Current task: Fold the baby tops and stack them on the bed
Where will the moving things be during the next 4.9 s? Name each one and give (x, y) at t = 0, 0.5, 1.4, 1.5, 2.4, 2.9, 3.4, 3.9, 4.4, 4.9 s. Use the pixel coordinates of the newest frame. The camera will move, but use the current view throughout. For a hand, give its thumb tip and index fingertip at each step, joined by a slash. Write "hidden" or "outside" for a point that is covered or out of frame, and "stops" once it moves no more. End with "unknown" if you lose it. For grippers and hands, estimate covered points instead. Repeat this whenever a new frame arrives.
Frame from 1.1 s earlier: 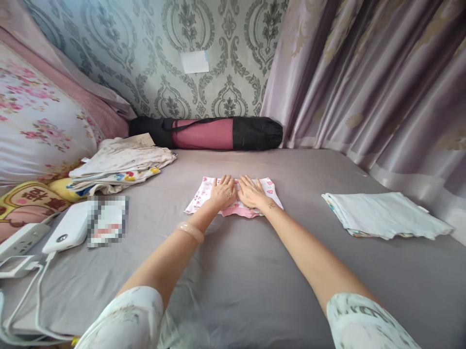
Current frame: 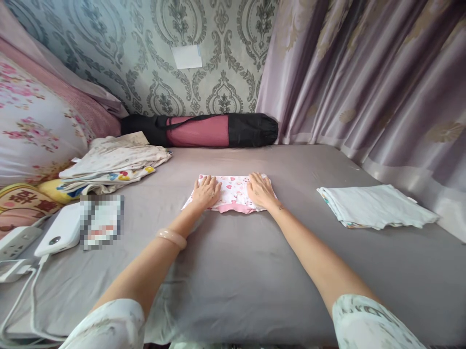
left hand: (219, 184)/(218, 179) (214, 186)/(211, 181) (213, 200)/(212, 186) (213, 199)/(212, 186) (193, 193)/(198, 178) (190, 193)/(194, 178) (191, 191)/(196, 178) (209, 194)/(209, 185) (209, 194)/(210, 186) (218, 195)/(218, 185)
right hand: (250, 182)/(249, 175) (259, 183)/(261, 177) (232, 198)/(234, 187) (232, 198)/(234, 187) (206, 197)/(208, 185) (197, 192)/(197, 183) (200, 185)/(200, 177) (227, 187)/(228, 179) (249, 186)/(251, 178) (243, 193)/(243, 183)

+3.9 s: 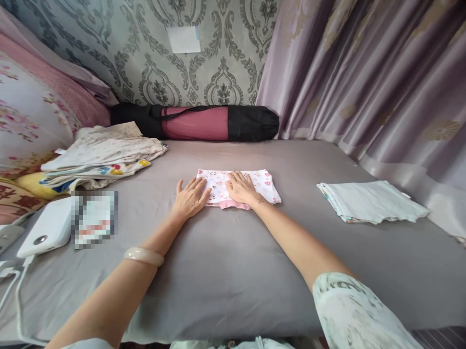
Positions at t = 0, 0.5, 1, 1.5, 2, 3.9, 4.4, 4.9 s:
white baby top with pink print and pink collar: (236, 188) (236, 188) (236, 188) (236, 188) (234, 190) (353, 190) (375, 193) (363, 197)
left hand: (209, 189)/(209, 180) (209, 190)/(209, 181) (219, 191)/(218, 181) (232, 197)/(233, 186) (201, 184)/(193, 190) (332, 178)/(323, 182) (362, 191)/(354, 197) (344, 198)/(339, 203)
right hand: (228, 182)/(229, 174) (251, 182)/(252, 173) (245, 189)/(244, 179) (243, 190)/(239, 182) (268, 184)/(274, 192) (409, 184)/(408, 182) (442, 186)/(446, 180) (426, 194)/(426, 192)

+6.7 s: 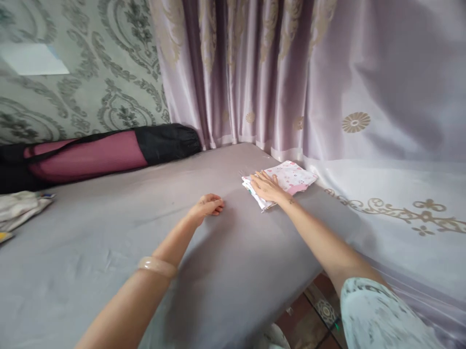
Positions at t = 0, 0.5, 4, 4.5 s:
pale long-sleeved baby top: (18, 206) (18, 206) (91, 209) (134, 206)
left hand: (225, 201)/(222, 201) (150, 220)/(144, 223) (64, 173)/(75, 181) (95, 217)/(102, 192)
right hand: (253, 183)/(250, 177) (231, 183)/(226, 172) (127, 177)/(129, 177) (149, 155)/(164, 161)

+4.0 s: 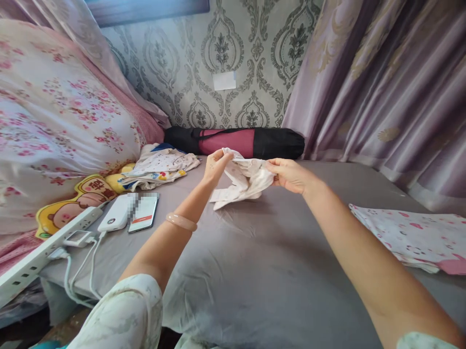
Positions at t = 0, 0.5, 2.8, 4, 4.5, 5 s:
pale long-sleeved baby top: (244, 179) (280, 190) (260, 165) (250, 228) (254, 213) (254, 213)
left hand: (235, 152)/(234, 158) (242, 186)/(245, 171) (219, 131)/(220, 136) (229, 184)/(228, 185) (232, 174)/(231, 176) (243, 174)/(241, 175)
right hand: (263, 166)/(264, 166) (297, 155)/(298, 162) (310, 130)/(311, 139) (278, 190)/(279, 192) (277, 179)/(278, 180) (263, 177)/(264, 177)

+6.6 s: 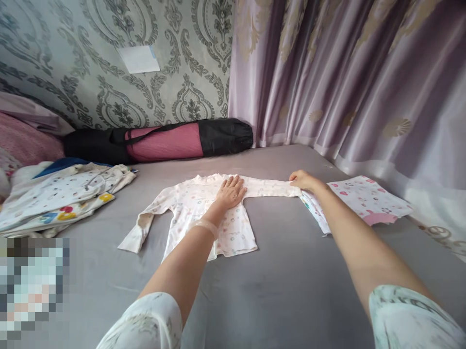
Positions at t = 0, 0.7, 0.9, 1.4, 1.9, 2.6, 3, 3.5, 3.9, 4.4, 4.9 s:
left hand: (246, 189)/(242, 180) (245, 190)/(241, 179) (246, 189)/(241, 179) (140, 210)/(137, 206) (136, 231)/(129, 234) (103, 203)/(101, 204) (107, 210)/(108, 209) (161, 193)/(164, 186) (191, 192)/(191, 184) (171, 202)/(169, 201) (174, 244)/(166, 251)
right hand: (291, 183)/(288, 182) (253, 184)/(254, 178) (265, 183)/(267, 177) (239, 181)/(235, 174) (210, 183)/(217, 174) (175, 191)/(174, 185) (165, 197)/(169, 188) (186, 188)/(191, 178) (218, 185)/(221, 174) (241, 180)/(239, 179) (245, 234)/(254, 238)

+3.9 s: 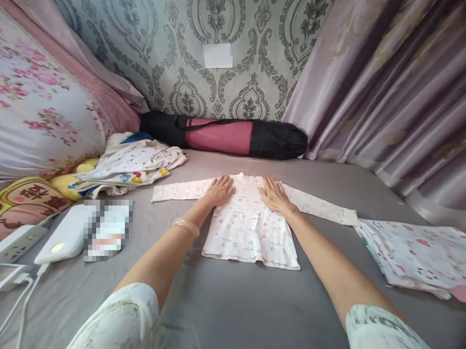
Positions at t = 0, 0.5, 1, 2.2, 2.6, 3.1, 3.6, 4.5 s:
left hand: (233, 188)/(233, 180) (218, 193)/(214, 191) (215, 234)/(205, 237) (236, 229)/(238, 233) (287, 242)/(288, 234) (298, 254)/(291, 230) unknown
right hand: (260, 188)/(264, 178) (288, 190)/(284, 188) (286, 249)/(294, 256) (301, 225)/(294, 226) (292, 209)/(284, 207) (293, 210)/(287, 210) (259, 210)/(261, 198) (253, 209)/(249, 202)

